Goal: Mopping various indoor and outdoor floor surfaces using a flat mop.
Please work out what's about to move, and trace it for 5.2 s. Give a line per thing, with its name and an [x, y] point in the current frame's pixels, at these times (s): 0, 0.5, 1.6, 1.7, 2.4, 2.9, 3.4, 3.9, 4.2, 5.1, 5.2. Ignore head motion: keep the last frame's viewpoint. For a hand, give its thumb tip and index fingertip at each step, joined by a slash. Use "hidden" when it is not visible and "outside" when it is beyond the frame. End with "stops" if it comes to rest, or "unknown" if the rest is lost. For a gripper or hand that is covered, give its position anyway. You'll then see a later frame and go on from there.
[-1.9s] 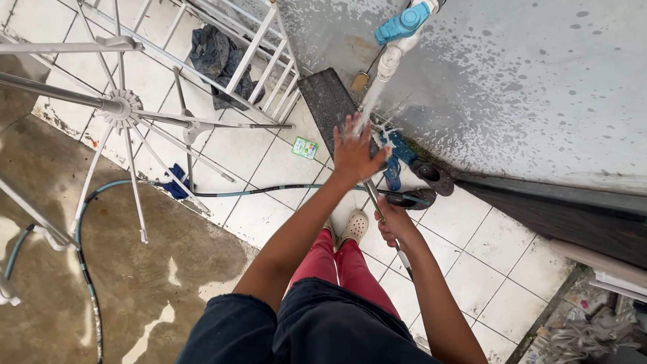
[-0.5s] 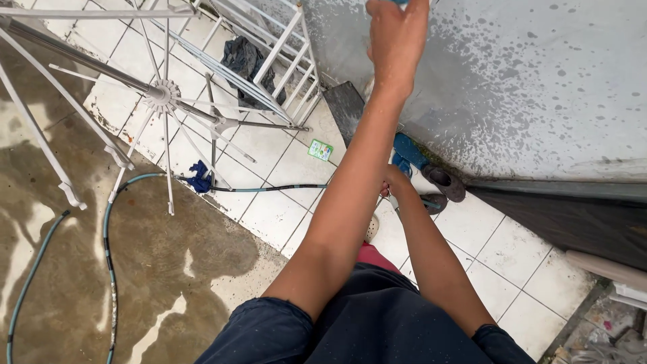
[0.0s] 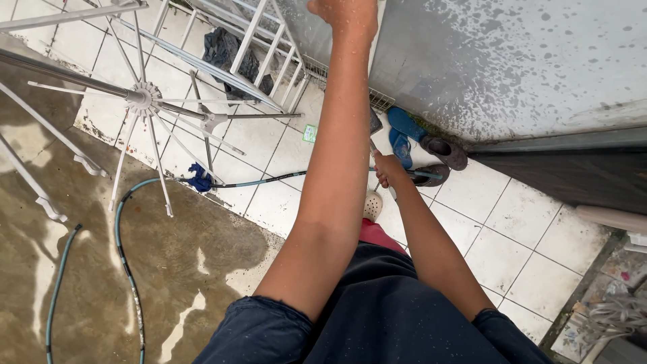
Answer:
flat mop with metal pole: [380, 162] [381, 168] [355, 186] [358, 184] [365, 170] [364, 158] [370, 188] [377, 197] [399, 188] [530, 245] [537, 228]
right hand: [375, 151]/[377, 169] [382, 164]/[384, 182] [346, 179]/[357, 200] [347, 178]/[358, 198] [352, 164]/[366, 184] [351, 155]/[368, 176] [356, 188]/[377, 203] [358, 191]/[378, 213] [386, 184]/[402, 201] [457, 235]/[461, 222] [509, 250]/[508, 240]

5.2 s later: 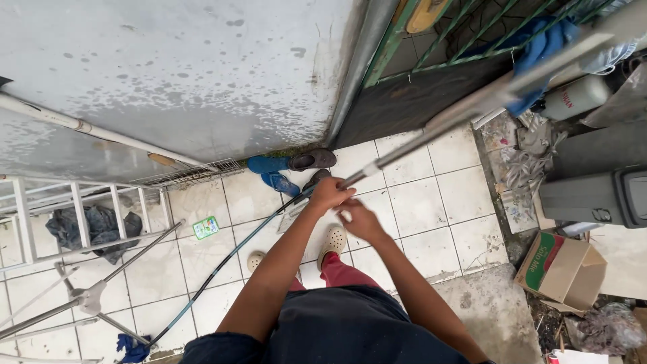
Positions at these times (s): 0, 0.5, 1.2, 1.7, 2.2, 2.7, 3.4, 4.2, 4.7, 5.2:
flat mop with metal pole: [352, 180] [330, 140] [352, 116] [389, 157] [481, 133] [526, 9] outside outside outside outside
green metal gate with black panel: [445, 66] [488, 49] [543, 105] [557, 226] outside outside hidden hidden hidden hidden
left hand: [354, 191]/[344, 192] [340, 156]/[334, 167] [354, 137]/[345, 148] [388, 172]/[379, 179] [434, 149]/[426, 146] [512, 26]/[497, 28] outside outside outside outside
right hand: [341, 214]/[336, 207] outside [603, 137]/[598, 124] [460, 201]/[502, 181] outside outside outside outside outside outside

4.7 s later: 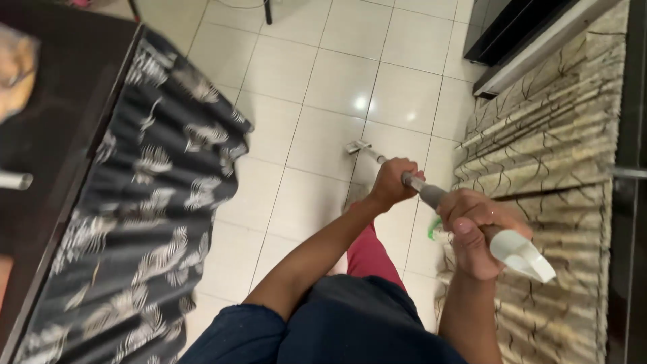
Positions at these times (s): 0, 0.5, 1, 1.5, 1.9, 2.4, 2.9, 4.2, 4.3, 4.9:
flat mop with metal pole: [402, 176] outside outside outside outside outside outside outside stops
left hand: [424, 174]/[409, 177] outside outside outside outside outside outside outside outside outside
right hand: [476, 217]/[473, 226] outside outside outside outside outside outside outside outside outside

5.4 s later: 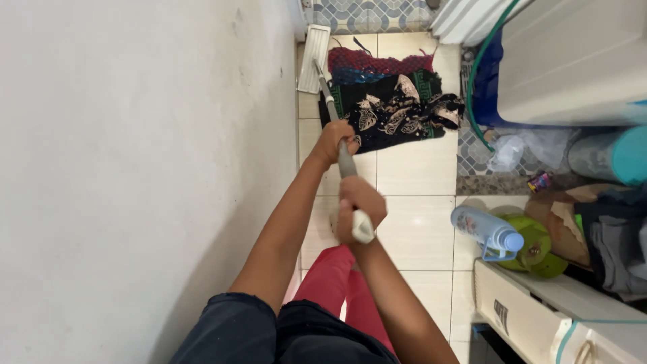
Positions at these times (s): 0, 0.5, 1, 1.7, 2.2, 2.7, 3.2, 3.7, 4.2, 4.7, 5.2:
flat mop with metal pole: [334, 113] [350, 113] [392, 116] [419, 118] [405, 112] [352, 114] [362, 260] [406, 338] [380, 201] [402, 265] outside
black patterned cloth mat with green border: [391, 111] [391, 111] [399, 105] [401, 98] [398, 101] [388, 112] [388, 112] [388, 112] [408, 145] [384, 91] [384, 91]
maroon and blue knitted mat: [377, 66] [381, 60] [398, 63] [390, 63] [390, 67] [398, 78] [398, 78] [398, 78] [398, 78] [398, 78] hidden
left hand: [356, 145]/[348, 144] [364, 157]/[359, 158] [402, 158]/[393, 162] [416, 177]/[416, 172] [415, 162]/[407, 162] [368, 148]/[361, 146] [387, 256]/[379, 257] [429, 310]/[420, 317] [396, 205]/[389, 214] [418, 253]/[411, 256] [489, 359]/outside
right hand: [346, 204]/[344, 204] [346, 225]/[349, 224] [397, 216]/[390, 218] [445, 226]/[433, 238] [436, 219]/[430, 231] [376, 209]/[380, 215] outside outside [419, 352]/[428, 357] outside outside

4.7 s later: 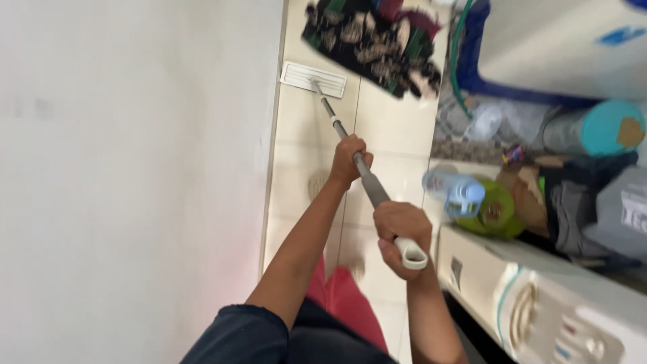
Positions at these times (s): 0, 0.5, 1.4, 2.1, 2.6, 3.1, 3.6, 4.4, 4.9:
flat mop with metal pole: [340, 129] [398, 256] [432, 145] [435, 324] [466, 182] [449, 302] outside outside outside
left hand: [368, 156]/[360, 157] [422, 256]/[413, 260] [434, 181]/[427, 178] [441, 315]/[433, 315] [456, 208]/[451, 207] [446, 310]/[439, 308] outside outside outside
right hand: [379, 241]/[397, 244] outside [448, 279]/[452, 283] outside [472, 315]/[479, 322] outside outside outside outside

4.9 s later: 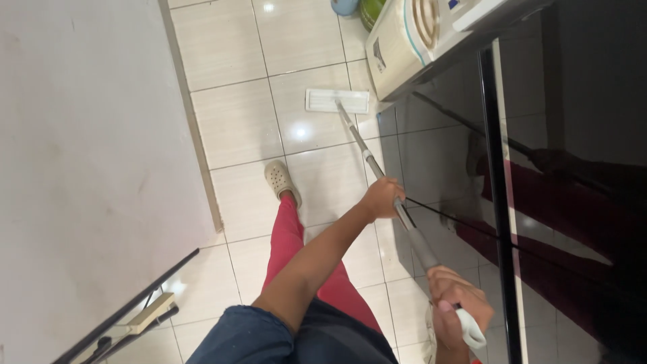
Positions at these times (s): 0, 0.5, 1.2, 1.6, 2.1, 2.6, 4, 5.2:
flat mop with metal pole: [373, 165] [331, 99] [306, 29] [347, 191] [324, 173] [334, 75] [268, 108] [216, 122]
left hand: [397, 212]/[399, 200] [355, 151]/[352, 147] [338, 79]/[333, 80] [381, 202]/[374, 204] [356, 189]/[350, 195] [357, 121]/[350, 123] [295, 155]/[294, 153] [279, 147]/[273, 149]
right hand: [437, 298]/[441, 308] [376, 202]/[379, 213] [359, 93]/[367, 107] [429, 316]/[442, 313] [363, 318]/[374, 318] [354, 186]/[359, 189] [316, 216]/[311, 218] [246, 223]/[253, 225]

